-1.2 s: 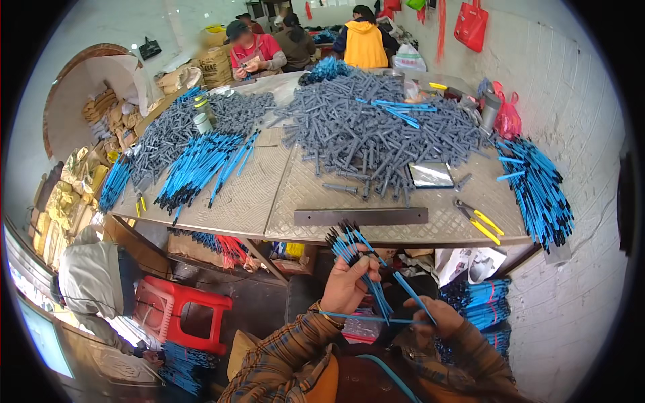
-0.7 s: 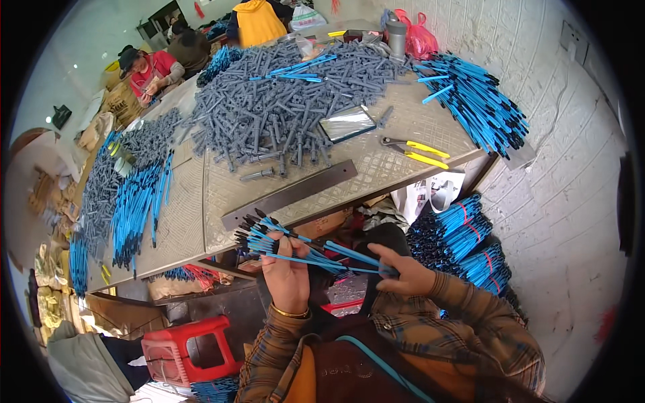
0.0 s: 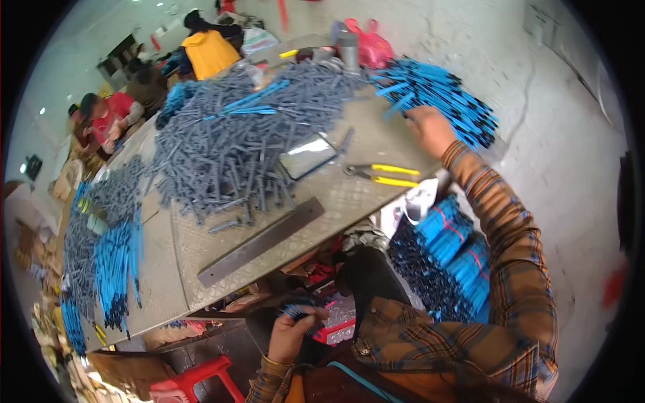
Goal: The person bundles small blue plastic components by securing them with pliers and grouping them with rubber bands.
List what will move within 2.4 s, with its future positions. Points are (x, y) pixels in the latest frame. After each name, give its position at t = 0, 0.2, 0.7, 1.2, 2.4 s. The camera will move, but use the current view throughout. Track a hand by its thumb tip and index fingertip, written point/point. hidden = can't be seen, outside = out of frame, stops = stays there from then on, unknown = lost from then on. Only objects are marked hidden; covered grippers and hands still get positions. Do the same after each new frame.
bundle of blue sticks with black tips: (298, 311) (325, 312) (329, 308) (319, 312) (293, 320)
left hand: (309, 317)/(313, 308) (329, 318)/(334, 307) (333, 315)/(340, 304) (329, 318)/(336, 308) (296, 319)/(296, 308)
right hand: (415, 125)/(413, 116) (436, 93)/(434, 89) (447, 89)/(450, 90) (472, 130)/(478, 141) (411, 114)/(402, 118)

